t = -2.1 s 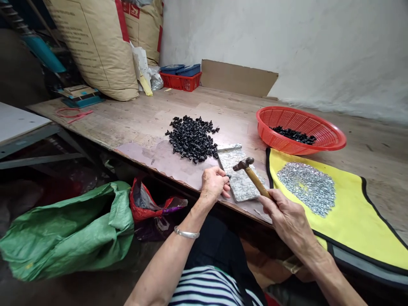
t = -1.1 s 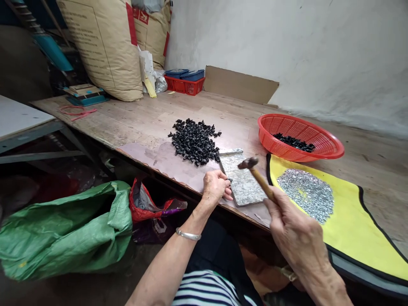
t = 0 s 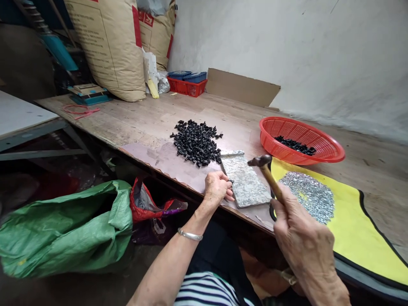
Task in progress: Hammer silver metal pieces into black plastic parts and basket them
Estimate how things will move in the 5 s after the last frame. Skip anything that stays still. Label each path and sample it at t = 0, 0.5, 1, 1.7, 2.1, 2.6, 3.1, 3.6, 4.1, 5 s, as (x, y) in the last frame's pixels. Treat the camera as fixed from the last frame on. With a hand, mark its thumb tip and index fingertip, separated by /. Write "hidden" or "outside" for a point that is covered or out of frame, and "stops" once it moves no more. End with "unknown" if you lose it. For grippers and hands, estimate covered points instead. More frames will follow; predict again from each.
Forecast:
wooden-handled hammer: (273, 185) (249, 196) (256, 196) (262, 200) (262, 200) (262, 200) (262, 200) (262, 200) (263, 201) (257, 202)
small black plastic part: (231, 181) (230, 181) (231, 181) (235, 208) (237, 216) (237, 218) (229, 216) (234, 208) (234, 189) (232, 184)
left hand: (234, 184)/(230, 183) (232, 185)/(230, 183) (232, 185)/(230, 182) (237, 213)/(233, 214) (239, 221)/(236, 221) (232, 223)/(232, 227) (230, 219)/(227, 217) (235, 211)/(231, 209) (236, 190)/(230, 191) (230, 188)/(231, 185)
right hand: (271, 203)/(272, 184) (264, 208)/(262, 189) (257, 208)/(256, 192) (250, 208)/(243, 209) (241, 219)/(239, 221) (241, 221)/(237, 220) (235, 220)/(232, 219) (236, 205)/(237, 215) (265, 217)/(270, 220) (263, 214)/(259, 209)

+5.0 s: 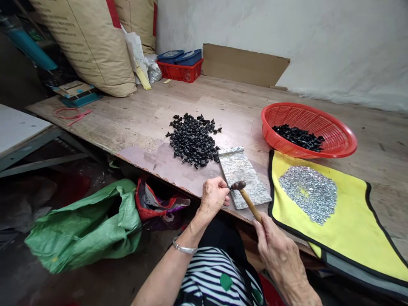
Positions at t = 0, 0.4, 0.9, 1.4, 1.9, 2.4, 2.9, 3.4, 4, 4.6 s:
wooden-handled hammer: (253, 210) (251, 207) (260, 206) (275, 206) (265, 208) (260, 206) stops
small black plastic part: (229, 188) (229, 187) (229, 187) (230, 187) (227, 192) (230, 206) (234, 211) (234, 215) hidden hidden
left hand: (227, 191)/(228, 190) (228, 190)/(228, 189) (229, 190)/(228, 189) (230, 190)/(228, 189) (230, 193)/(223, 194) (229, 206)/(224, 207) (235, 212)/(230, 211) (231, 216)/(232, 224) (212, 189)/(213, 187) (214, 160)/(222, 151)
right hand: (259, 221)/(255, 213) (263, 221)/(261, 209) (262, 223)/(262, 209) (265, 220)/(267, 206) (259, 209)/(261, 196) (257, 211)/(250, 212) (245, 209)/(237, 216) (236, 211)/(234, 213) (297, 143)/(299, 143) (261, 190)/(259, 191)

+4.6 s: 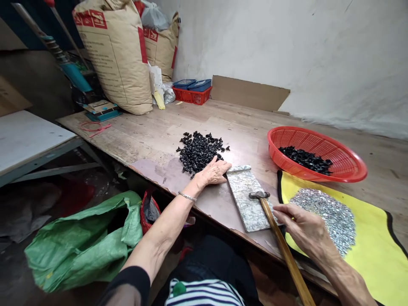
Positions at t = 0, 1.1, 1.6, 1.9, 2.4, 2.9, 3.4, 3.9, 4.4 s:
small black plastic part: hidden hidden hidden hidden hidden (235, 207) (237, 215) (238, 217) (239, 221)
left hand: (223, 176)/(231, 168) (193, 185)/(194, 181) (211, 187)/(208, 186) (213, 190)/(210, 187) (214, 187)/(214, 189) (234, 204)/(231, 203) (237, 207)/(235, 215) (238, 211)/(237, 220) (240, 216)/(238, 224)

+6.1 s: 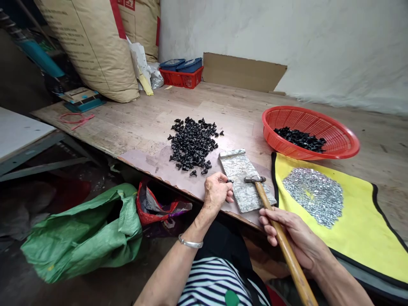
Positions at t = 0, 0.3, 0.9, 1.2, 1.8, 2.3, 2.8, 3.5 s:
wooden-handled hammer: (269, 211) (267, 199) (252, 198) (252, 198) (261, 195) (249, 201) (265, 197) (260, 199)
small black plastic part: (229, 181) (230, 181) (228, 183) (228, 183) (227, 184) (227, 184) (229, 183) (229, 197)
left hand: (234, 185)/(228, 181) (232, 185)/(227, 181) (230, 187)/(225, 183) (230, 187)/(226, 183) (232, 187)/(225, 184) (231, 187)/(225, 184) (232, 188)/(226, 184) (228, 200)/(222, 196)
right hand: (262, 211)/(263, 214) (262, 208)/(264, 213) (257, 208)/(256, 202) (260, 210)/(258, 197) (262, 211)/(262, 193) (259, 212)/(258, 195) (259, 212)/(259, 194) (263, 204)/(261, 206)

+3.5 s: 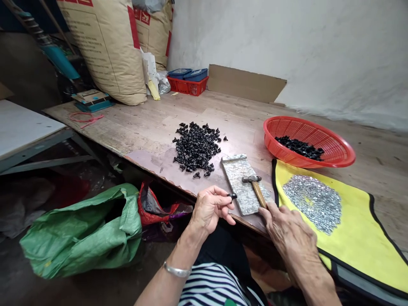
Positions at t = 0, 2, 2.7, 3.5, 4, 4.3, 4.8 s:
wooden-handled hammer: (262, 201) (258, 192) stops
small black plastic part: hidden hidden (219, 180) (232, 195) (231, 200) stops
tiny silver metal piece: hidden hidden hidden (245, 205) (234, 198) hidden hidden
left hand: (233, 198)/(227, 195) (202, 178)/(204, 177) (221, 176)/(216, 179) (235, 196)/(227, 192) (237, 203)/(228, 199) (237, 203)/(228, 201) (236, 204)/(232, 201)
right hand: (266, 206)/(263, 208) (306, 201)/(307, 202) (311, 209)/(316, 210) (246, 201)/(247, 202) (235, 200)/(236, 199) (236, 201)/(237, 200) (234, 202)/(235, 202)

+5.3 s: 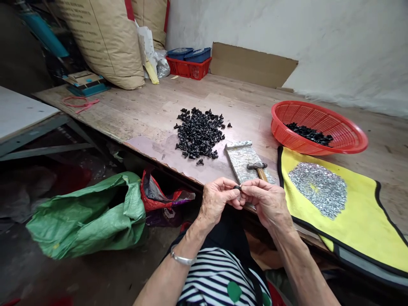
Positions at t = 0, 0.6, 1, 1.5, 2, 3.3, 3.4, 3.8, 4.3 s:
wooden-handled hammer: (263, 177) (263, 177) (263, 177) (274, 199) (274, 194) (271, 191) (283, 187) (289, 188) (261, 195)
small black plastic part: (238, 188) (244, 190) (246, 188) (240, 178) stops
left hand: (243, 190)/(240, 188) (248, 192)/(241, 191) (249, 188)/(240, 187) (245, 180)/(238, 176) (244, 179)/(238, 177) (239, 182)/(237, 176) (239, 182)/(236, 176) (240, 182)/(235, 173) (240, 182)/(233, 173)
right hand: (242, 188)/(245, 188) (247, 191)/(249, 190) (258, 187)/(255, 184) (264, 198)/(273, 203) (273, 205)/(273, 210) (279, 209)/(277, 196) (287, 208)/(287, 192) (282, 208)/(285, 192) (270, 208)/(268, 197)

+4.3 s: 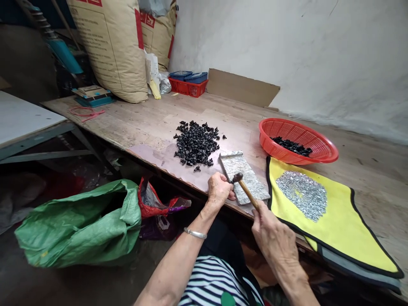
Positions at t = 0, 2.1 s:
wooden-handled hammer: (251, 198) (267, 203)
left hand: (233, 187)/(227, 178) (216, 172)/(212, 175)
right hand: (259, 209)/(258, 199) (306, 199)/(307, 203)

